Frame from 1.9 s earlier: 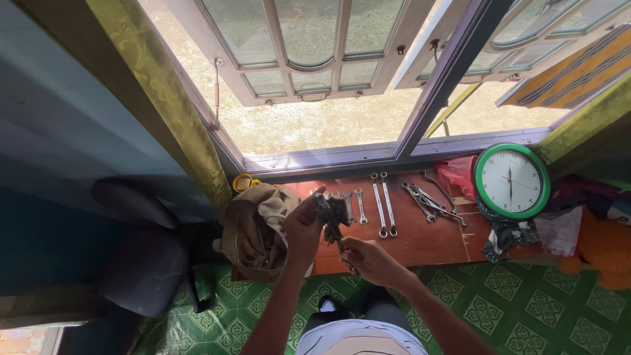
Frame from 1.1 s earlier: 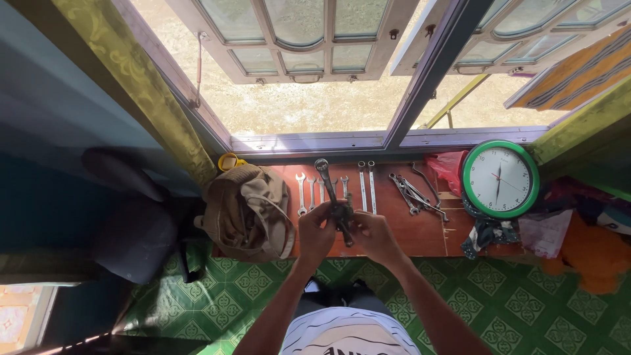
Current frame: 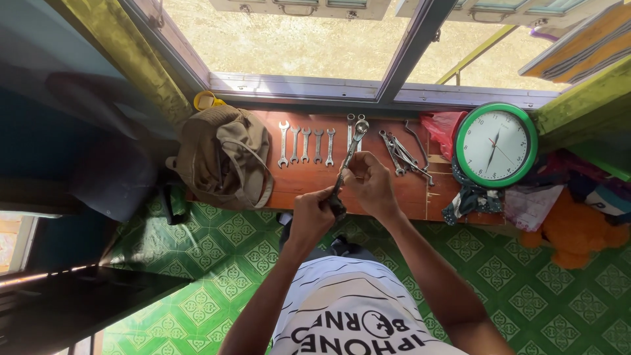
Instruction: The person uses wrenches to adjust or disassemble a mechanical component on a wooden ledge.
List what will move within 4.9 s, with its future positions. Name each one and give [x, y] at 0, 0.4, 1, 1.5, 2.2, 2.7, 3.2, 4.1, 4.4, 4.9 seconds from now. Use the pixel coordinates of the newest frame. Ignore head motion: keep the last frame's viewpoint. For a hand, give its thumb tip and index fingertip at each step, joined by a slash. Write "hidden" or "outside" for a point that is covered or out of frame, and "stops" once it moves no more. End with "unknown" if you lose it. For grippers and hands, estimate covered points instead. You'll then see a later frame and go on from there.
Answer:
dark green patterned rag: [336, 205] [344, 200] [339, 197] [338, 199] [346, 197] [341, 180] [336, 160] [319, 187] [317, 185] [299, 197]
steel ring wrench: [348, 160] [358, 152] [385, 151] [376, 147] [364, 153] [349, 157] [344, 172] [345, 189] [353, 178] [373, 160]
left hand: [329, 200]/[338, 185] [342, 197]/[345, 180] [343, 198]/[348, 179] [338, 197]/[345, 179] [350, 196]/[354, 183] [343, 180]/[341, 157] [334, 160]/[321, 131] [325, 181]/[322, 169] [321, 179]/[314, 167] [308, 194]/[304, 186]
right hand: [346, 172]/[347, 164] [356, 160]/[359, 152] [382, 153]/[383, 148] [372, 159]/[374, 148] [359, 163]/[357, 154] [353, 167]/[347, 161] [355, 185]/[343, 168] [358, 199]/[351, 202] [362, 191]/[361, 186] [375, 170]/[371, 168]

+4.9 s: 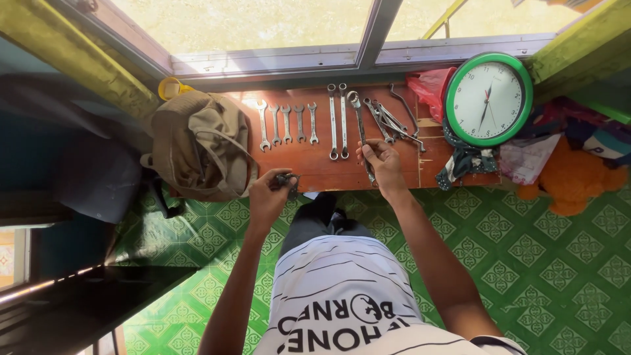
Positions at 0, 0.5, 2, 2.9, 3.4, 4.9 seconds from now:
dark green patterned rag: [286, 182] [312, 170] [322, 165] stops
steel ring wrench: [362, 135] [377, 126] [370, 109] [375, 104] [375, 105] [368, 114]
left hand: [295, 179]/[290, 171] [321, 178]/[294, 166] [334, 169]/[291, 163] [335, 168]/[313, 171] [333, 167]/[299, 165] [335, 168]/[310, 170]
right hand: [364, 146]/[360, 144] [376, 135]/[375, 128] [372, 115]/[368, 114] [373, 114]/[376, 111] [374, 115]/[377, 112] [367, 121]/[370, 119]

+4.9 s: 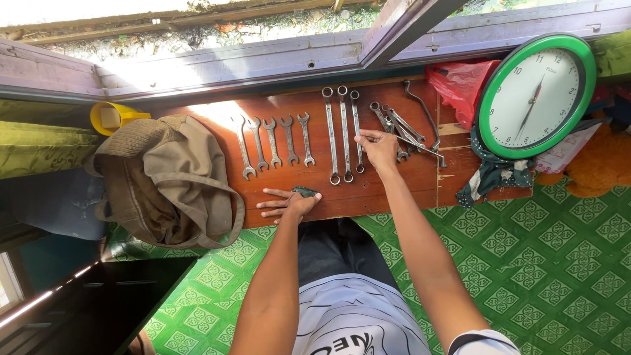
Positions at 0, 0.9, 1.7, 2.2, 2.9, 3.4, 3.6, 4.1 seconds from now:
left hand: [321, 196]/[293, 195] [321, 196]/[299, 196] [320, 196]/[299, 195] [320, 195]/[267, 194] [324, 196]/[290, 196] [323, 195]/[288, 195] [324, 194]/[280, 194] [323, 194]/[294, 193]
right hand: [357, 138]/[360, 132] [358, 139]/[361, 135] [341, 143]/[347, 136] [341, 144]/[346, 133] [353, 140]/[359, 126] [353, 139]/[358, 127] [354, 138]/[359, 126] [388, 141]/[393, 128]

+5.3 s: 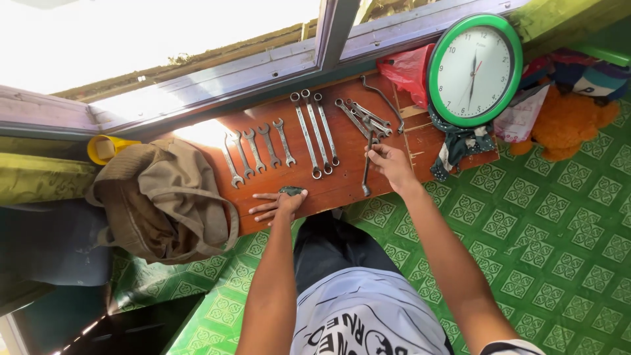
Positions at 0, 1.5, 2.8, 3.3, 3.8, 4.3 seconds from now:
dark green patterned rag: [291, 190] [299, 298] [207, 320] [221, 301] [227, 272] [244, 240]
dark offset ring wrench: [368, 164] [342, 298] [236, 300] [274, 264] [272, 268] [274, 248]
left hand: [308, 192]/[281, 196] [307, 300]/[310, 285] [208, 336]/[213, 316] [213, 332]/[218, 322] [206, 288]/[234, 267] [263, 258]/[254, 244]
right hand: [371, 152]/[367, 150] [327, 293]/[330, 275] [221, 313]/[229, 282] [257, 266]/[263, 259] [280, 260]/[275, 273] [288, 246]/[290, 257]

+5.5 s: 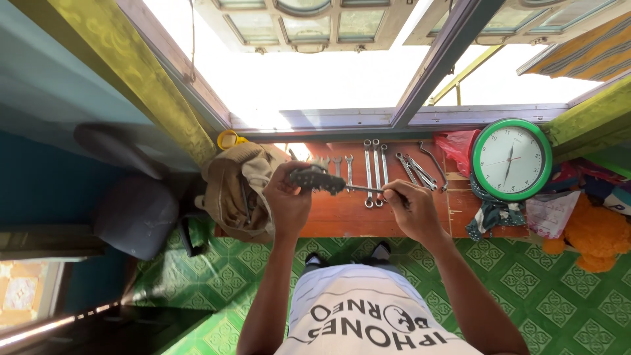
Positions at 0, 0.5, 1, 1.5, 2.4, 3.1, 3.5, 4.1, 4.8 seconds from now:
dark green patterned rag: [317, 180] [332, 174] [327, 175] [326, 171] [316, 195] [317, 195] [340, 191] [371, 177] [390, 165]
dark offset ring wrench: [357, 187] [339, 191] [337, 185] [334, 187] [326, 212] [323, 201] [346, 200] [382, 183] [400, 180]
left hand: [314, 177]/[307, 164] [334, 185]/[329, 160] [320, 180]/[330, 169] [314, 183]/[312, 152] [319, 192]/[321, 180] [318, 193]/[320, 190] [334, 191]/[339, 188] [365, 173]/[371, 170] [388, 169]/[393, 166]
right hand: [385, 191]/[384, 193] [351, 209]/[346, 222] [352, 206]/[350, 220] [348, 206]/[344, 219] [346, 225]/[348, 256] [344, 226]/[339, 232] [365, 216]/[359, 225] [417, 193]/[408, 212] [412, 200]/[408, 208]

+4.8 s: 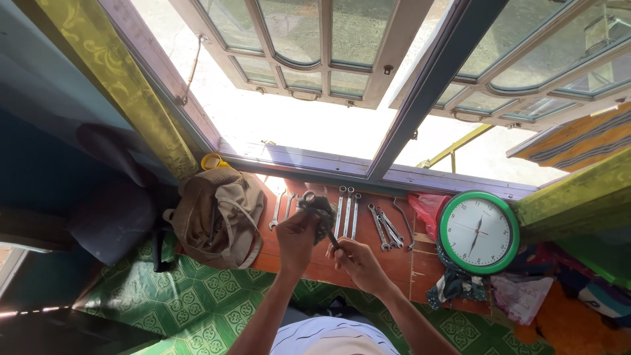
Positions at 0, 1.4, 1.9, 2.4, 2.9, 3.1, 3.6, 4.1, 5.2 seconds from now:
dark green patterned rag: [318, 213] [283, 216] [287, 217] [286, 229] [293, 236] [290, 233] [308, 234] [349, 241] [405, 322]
dark offset ring wrench: [326, 229] [321, 183] [329, 187] [328, 195] [332, 191] [333, 197] [359, 210] [383, 212] [457, 308]
left hand: [317, 216]/[322, 214] [283, 218]/[287, 213] [281, 211]/[285, 198] [283, 220]/[285, 212] [288, 230]/[296, 222] [289, 230]/[291, 221] [306, 237]/[309, 222] [346, 241]/[347, 234] [403, 322]/[409, 311]
right hand: [333, 251]/[330, 258] [320, 186]/[317, 183] [320, 194]/[321, 190] [316, 201]/[318, 195] [321, 202]/[318, 191] [320, 207]/[323, 192] [340, 214]/[354, 209] [368, 223]/[375, 218] [431, 311]/[436, 309]

